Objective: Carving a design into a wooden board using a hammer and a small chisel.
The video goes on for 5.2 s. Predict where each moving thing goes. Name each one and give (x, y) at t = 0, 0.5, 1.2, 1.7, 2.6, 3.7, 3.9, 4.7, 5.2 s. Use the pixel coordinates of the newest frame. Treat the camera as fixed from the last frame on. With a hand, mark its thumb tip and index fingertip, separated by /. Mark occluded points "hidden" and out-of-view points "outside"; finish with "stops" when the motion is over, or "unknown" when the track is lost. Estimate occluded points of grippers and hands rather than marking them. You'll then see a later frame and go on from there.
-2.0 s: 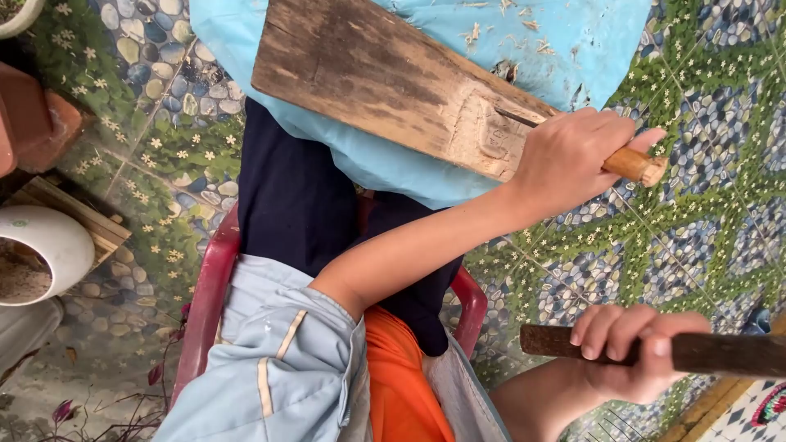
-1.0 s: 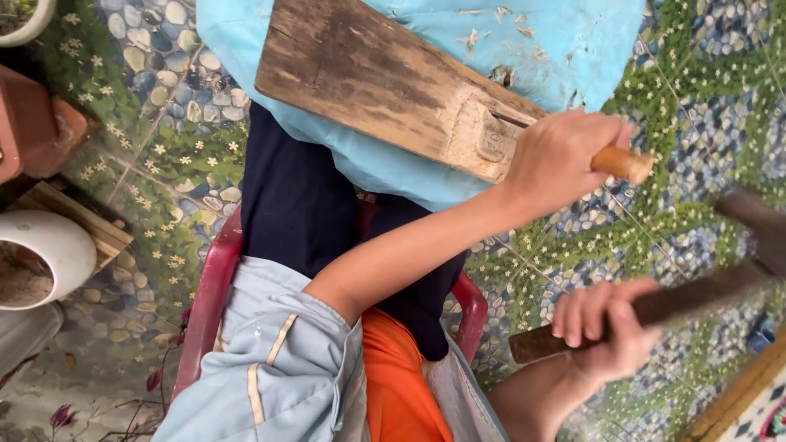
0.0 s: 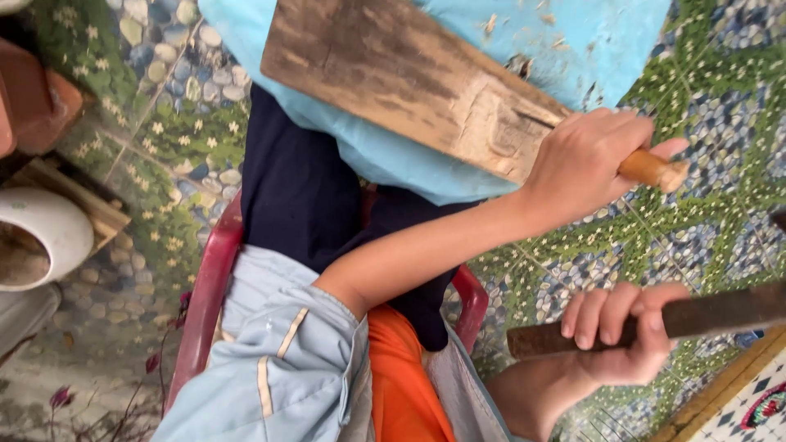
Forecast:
claw hammer with dark wooden handle: (700, 316) (687, 269) (662, 293) (687, 330) (687, 259) (708, 293) (714, 319) (728, 332) (737, 370)
small wooden-handled chisel: (608, 152) (606, 144) (600, 139) (596, 143) (618, 165) (615, 128) (615, 139) (621, 175) (625, 151)
left hand: (670, 159)/(639, 158) (656, 144)/(634, 147) (635, 147)/(619, 145) (636, 151)/(625, 155) (672, 184)/(653, 166) (670, 125)/(656, 133) (654, 146)/(654, 144) (655, 193)/(652, 189) (645, 170)/(632, 174)
right hand: (645, 318)/(639, 324) (606, 293)/(603, 322) (605, 302)/(596, 326) (631, 320)/(622, 325) (636, 290)/(611, 285) (619, 314)/(614, 321) (638, 317)/(631, 332) (646, 328)/(636, 330) (694, 352)/(678, 348)

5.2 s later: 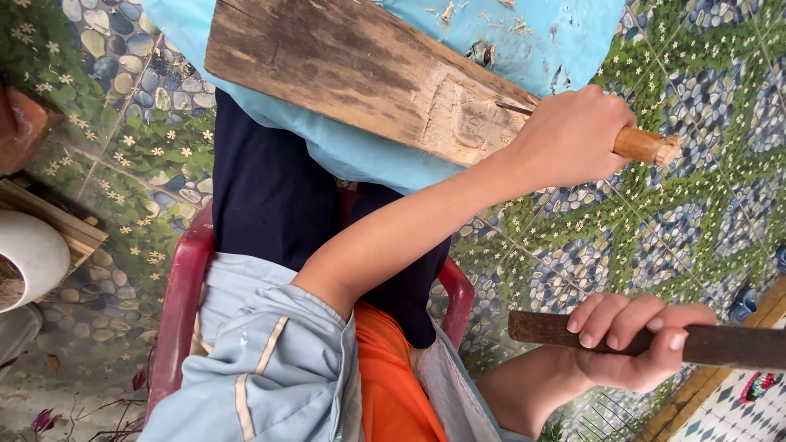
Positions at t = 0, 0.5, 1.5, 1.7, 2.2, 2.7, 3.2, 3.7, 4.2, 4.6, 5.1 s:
claw hammer with dark wooden handle: (712, 345) (716, 374) (706, 330) (717, 355) (704, 322) (702, 309) (705, 371) (667, 283) (708, 288) (701, 330) (721, 340)
small wooden-handled chisel: (596, 134) (585, 137) (586, 149) (589, 140) (594, 156) (588, 146) (586, 146) (582, 141) (579, 133) (591, 175) (591, 153)
left hand: (617, 152)/(604, 156) (613, 156)/(598, 162) (603, 169)/(599, 171) (616, 157)/(616, 161) (605, 171)/(616, 169) (601, 158)/(598, 170) (603, 164)/(618, 149) (600, 162)/(595, 169) (610, 150)/(589, 166) (625, 199)/(613, 196) (607, 167)/(619, 161)
right hand: (670, 330)/(655, 328) (693, 361)/(681, 357) (642, 323)/(639, 328) (684, 345)/(682, 353) (645, 322)/(638, 332) (633, 315)/(623, 331) (656, 356)/(655, 356) (594, 297)/(596, 309) (609, 312)/(606, 325) (633, 326)/(625, 331) (684, 339)/(669, 339)

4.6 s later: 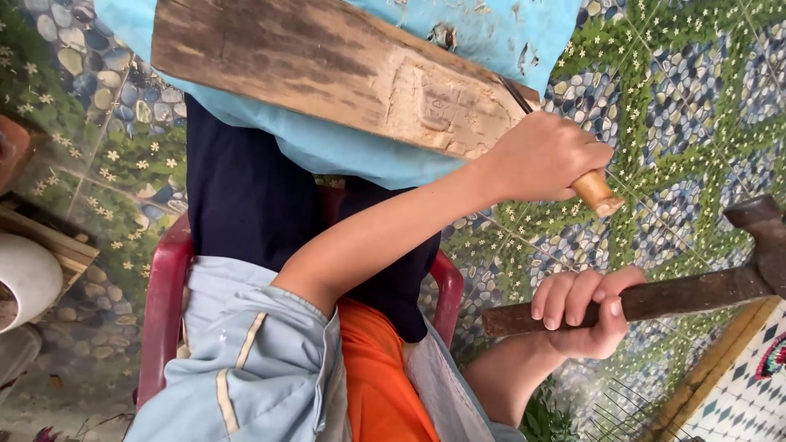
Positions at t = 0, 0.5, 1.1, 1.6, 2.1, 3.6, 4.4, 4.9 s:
claw hammer with dark wooden handle: (673, 296) (695, 305) (707, 338) (715, 307) (706, 304) (705, 327) (652, 244) (691, 322)
small wooden-handled chisel: (562, 152) (562, 130) (562, 116) (546, 142) (561, 143) (563, 152) (575, 136) (571, 135)
left hand: (598, 173)/(586, 171) (578, 143)/(590, 136) (588, 130)/(592, 132) (601, 190)/(555, 161) (595, 155)/(582, 163) (600, 174)/(580, 171) (596, 154)/(595, 160) (593, 154)/(581, 164)
right hand: (607, 298)/(599, 304) (659, 307)/(644, 309) (668, 327)/(665, 328) (649, 303)/(641, 308) (646, 300)/(639, 307) (657, 321)/(650, 324) (583, 279)/(582, 296) (641, 317)/(632, 322)

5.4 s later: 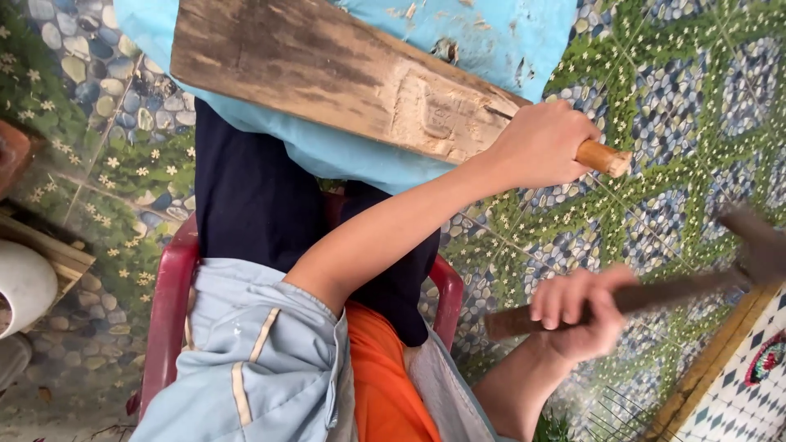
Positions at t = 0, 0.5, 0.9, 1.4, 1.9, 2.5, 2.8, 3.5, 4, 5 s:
claw hammer with dark wooden handle: (673, 291) (692, 239) (726, 298) (655, 227) (697, 274) (560, 221) (522, 221) (516, 218) (515, 216) (523, 233)
small wooden-handled chisel: (562, 142) (546, 98) (550, 109) (545, 114) (540, 113) (514, 126) (475, 70) (524, 170) (504, 206) (589, 225)
left hand: (593, 159)/(580, 167) (591, 118)/(553, 119) (589, 130)/(554, 133) (582, 134)/(549, 129) (584, 131)/(547, 125) (566, 134)/(521, 140) (513, 40)/(478, 78) (578, 177)/(516, 178) (545, 210)/(488, 221) (623, 241)/(596, 242)
right hand: (595, 294)/(592, 309) (607, 272)/(608, 284) (629, 301)/(628, 305) (571, 260)/(567, 275) (593, 296)/(593, 304) (535, 221)/(522, 226) (512, 211)/(505, 220) (509, 208)/(502, 217) (508, 208)/(499, 217) (533, 218)/(520, 223)

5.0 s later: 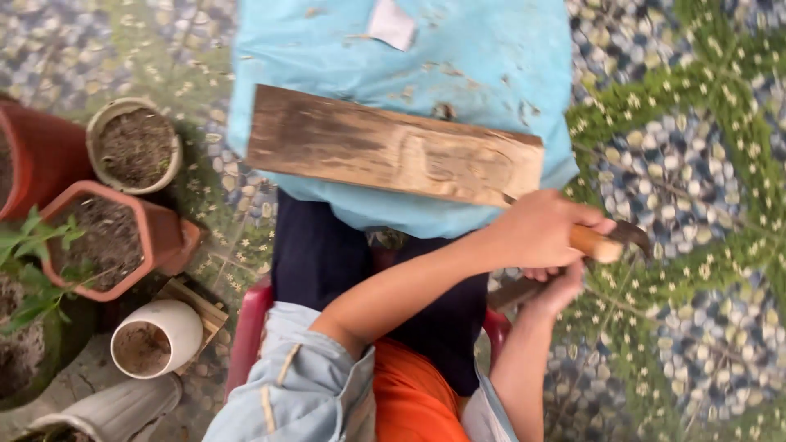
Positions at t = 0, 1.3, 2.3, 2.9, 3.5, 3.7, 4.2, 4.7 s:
claw hammer with dark wooden handle: (565, 266) (639, 352) (641, 354) (652, 368) (632, 375) (655, 427) (623, 358) outside
small wooden-handled chisel: (565, 230) (571, 213) (552, 234) (571, 241) (577, 223) (573, 222) (577, 211) (578, 205)
left hand: (601, 240)/(581, 247) (591, 224)/(603, 226) (573, 247)/(566, 251) (583, 255)/(591, 256) (588, 234)/(596, 245) (586, 233)/(590, 244) (591, 224)/(602, 229) (597, 220)/(604, 229)
right hand: (573, 249)/(558, 256) (562, 372)/(563, 382) (565, 365)/(563, 375) (581, 376)/(579, 385) (555, 392)/(558, 401) (587, 411)/(584, 422) (561, 384)/(567, 402) (622, 439)/outside

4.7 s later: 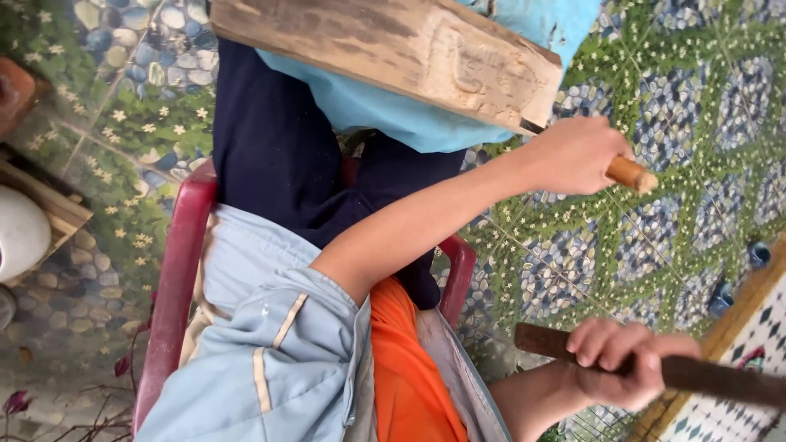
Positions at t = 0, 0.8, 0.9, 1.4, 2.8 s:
claw hammer with dark wooden handle: (700, 376) (700, 374) (658, 268) (714, 370) (599, 183)
small wooden-handled chisel: (592, 157) (588, 155) (589, 155) (593, 149) (180, 58)
left hand: (606, 174)/(610, 184) (599, 170)/(599, 176) (597, 169)/(599, 177) (613, 163)/(610, 171) (267, 38)/(212, 20)
right hand: (646, 361)/(644, 365) (624, 334)/(623, 348) (587, 291)/(589, 299) (649, 349)/(645, 353) (572, 185)/(565, 186)

